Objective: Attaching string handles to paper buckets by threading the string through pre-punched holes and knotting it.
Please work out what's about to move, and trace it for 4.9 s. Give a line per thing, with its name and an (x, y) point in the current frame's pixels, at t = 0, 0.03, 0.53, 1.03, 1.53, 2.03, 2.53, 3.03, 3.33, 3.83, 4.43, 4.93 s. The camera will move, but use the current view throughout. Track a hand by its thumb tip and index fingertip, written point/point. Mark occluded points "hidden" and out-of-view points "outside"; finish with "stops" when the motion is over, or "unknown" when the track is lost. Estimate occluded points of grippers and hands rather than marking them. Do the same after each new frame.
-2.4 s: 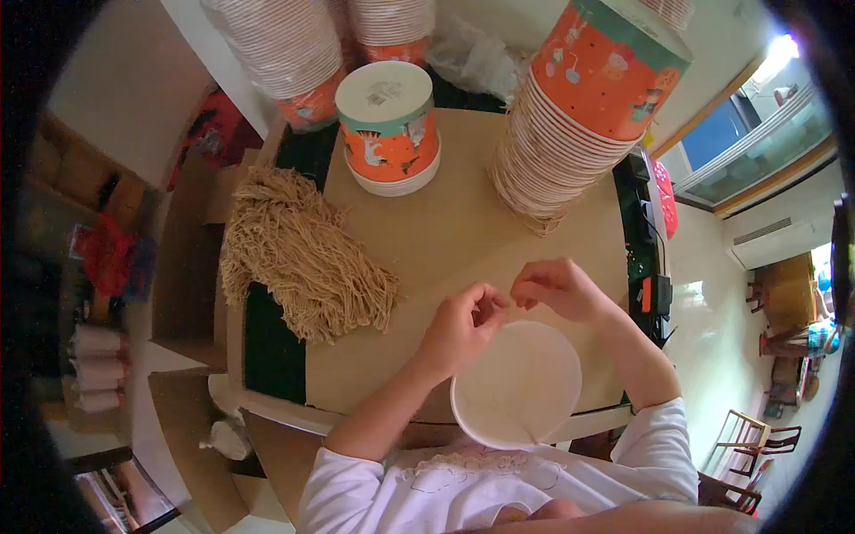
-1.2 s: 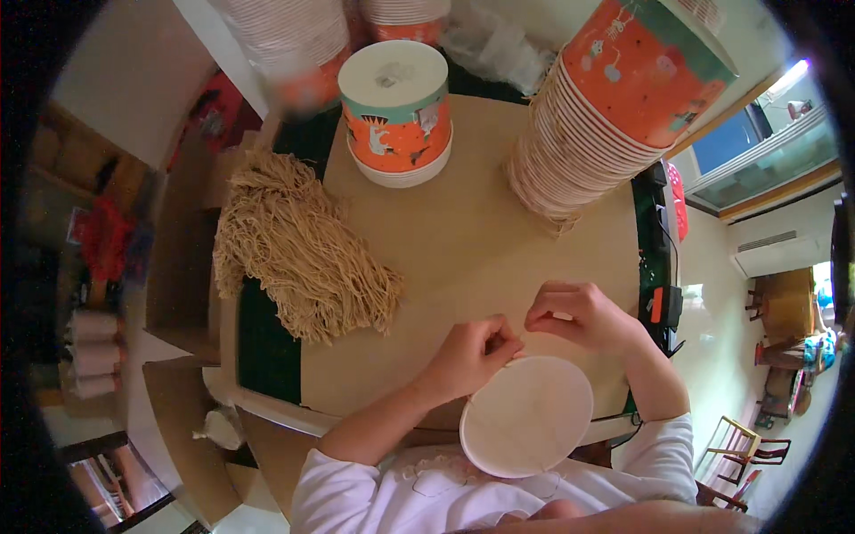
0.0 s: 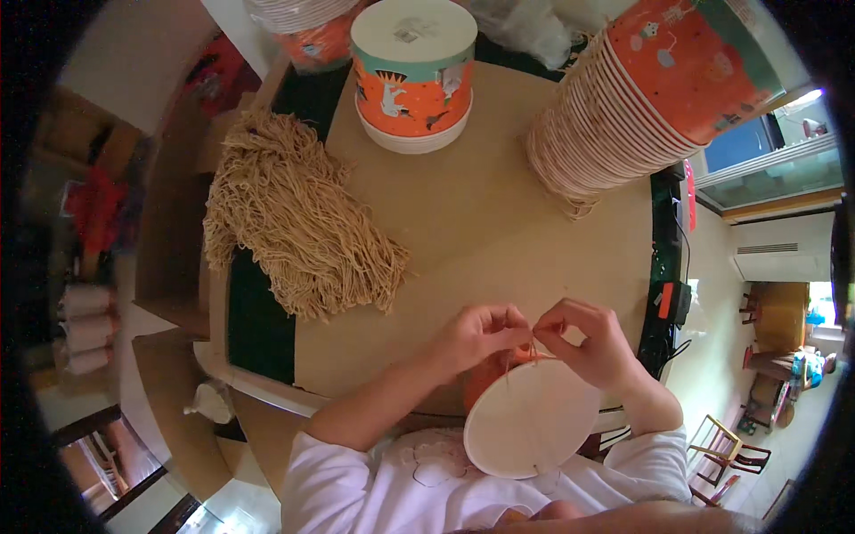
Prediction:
right hand: (546, 337)/(544, 332) (545, 339)/(543, 332) (540, 347)/(544, 340) (538, 353)/(539, 342) (540, 350)/(548, 336) (545, 339)/(542, 337) (543, 346)/(545, 339) (540, 344)/(546, 337) unknown

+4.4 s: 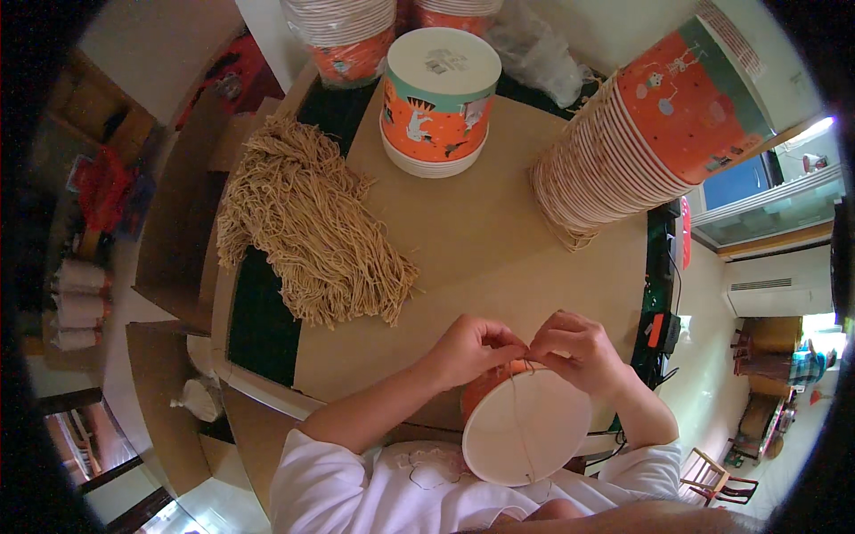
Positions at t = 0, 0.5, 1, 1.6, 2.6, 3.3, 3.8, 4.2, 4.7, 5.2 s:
right hand: (541, 358)/(544, 353) (540, 365)/(542, 354) (543, 362)/(540, 354) (541, 354)/(546, 352) (542, 360)/(541, 355) (532, 365)/(534, 364) (533, 364)/(533, 362) (531, 362)/(529, 362) stops

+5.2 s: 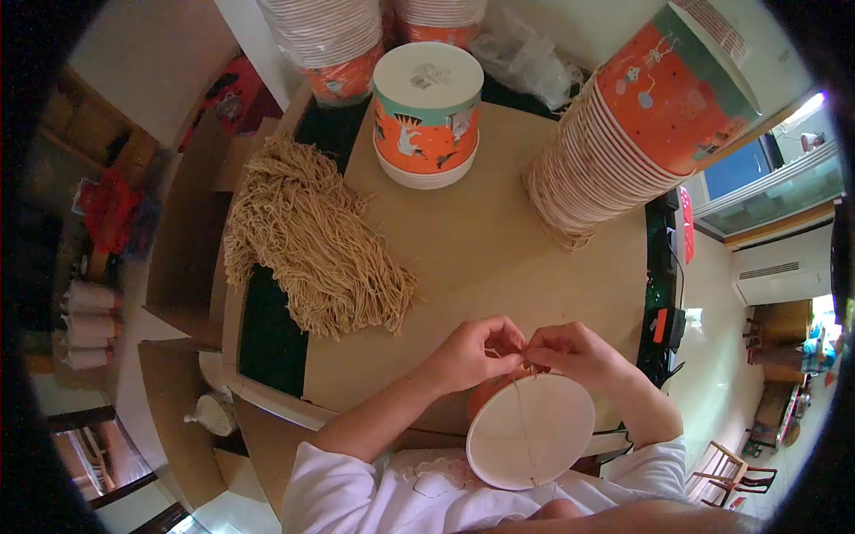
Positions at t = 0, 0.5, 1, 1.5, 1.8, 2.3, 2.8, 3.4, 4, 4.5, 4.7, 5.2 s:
tan twine string: (518, 396) (515, 391) (516, 389) (523, 382) (522, 392) (526, 385) (535, 381) (535, 379) (516, 380) (500, 378) (511, 381) (516, 380)
left hand: (520, 361)/(521, 346) (516, 359)/(515, 350) (515, 357)/(517, 346) (508, 347)/(507, 342) (519, 358)/(518, 354) (519, 339)/(516, 345) (520, 333)/(515, 338) (526, 351)/(522, 351) (509, 359)/(508, 359) (506, 353)/(514, 339) (514, 353)/(522, 345) (525, 358)/(526, 356)
right hand: (530, 358)/(527, 362) (536, 358)/(534, 365) (530, 358)/(531, 357) (540, 356)/(541, 354) (537, 362)/(537, 360) (537, 352)/(537, 355) (539, 343)/(536, 345) (542, 338)/(537, 333) (538, 365)/(536, 365) (549, 358)/(545, 350) (546, 365)/(543, 358) (542, 358)/(540, 350)

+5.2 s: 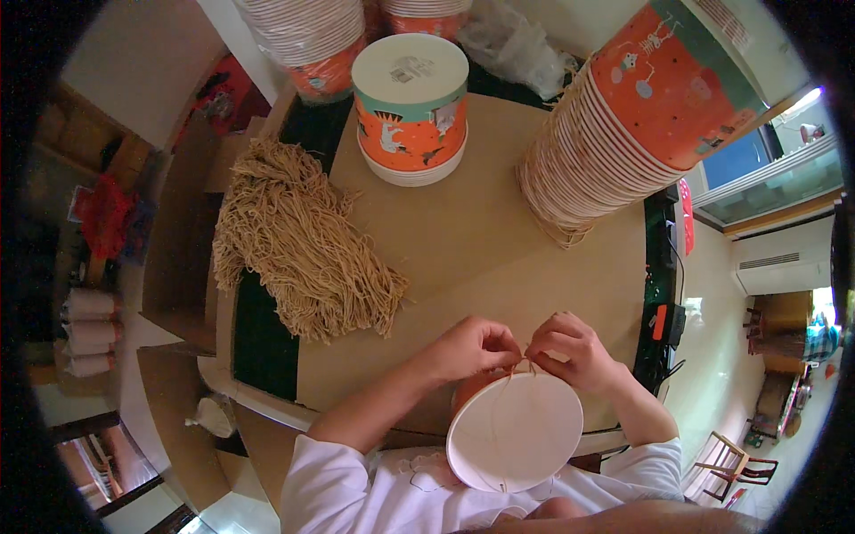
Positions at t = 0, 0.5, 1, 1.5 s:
left hand: (518, 360)/(519, 357) (518, 358)/(516, 351) (519, 356)/(512, 351) (510, 346)/(502, 345)
right hand: (535, 360)/(533, 352) (530, 366)/(533, 353) (530, 365)/(531, 356) (539, 380)/(536, 376)

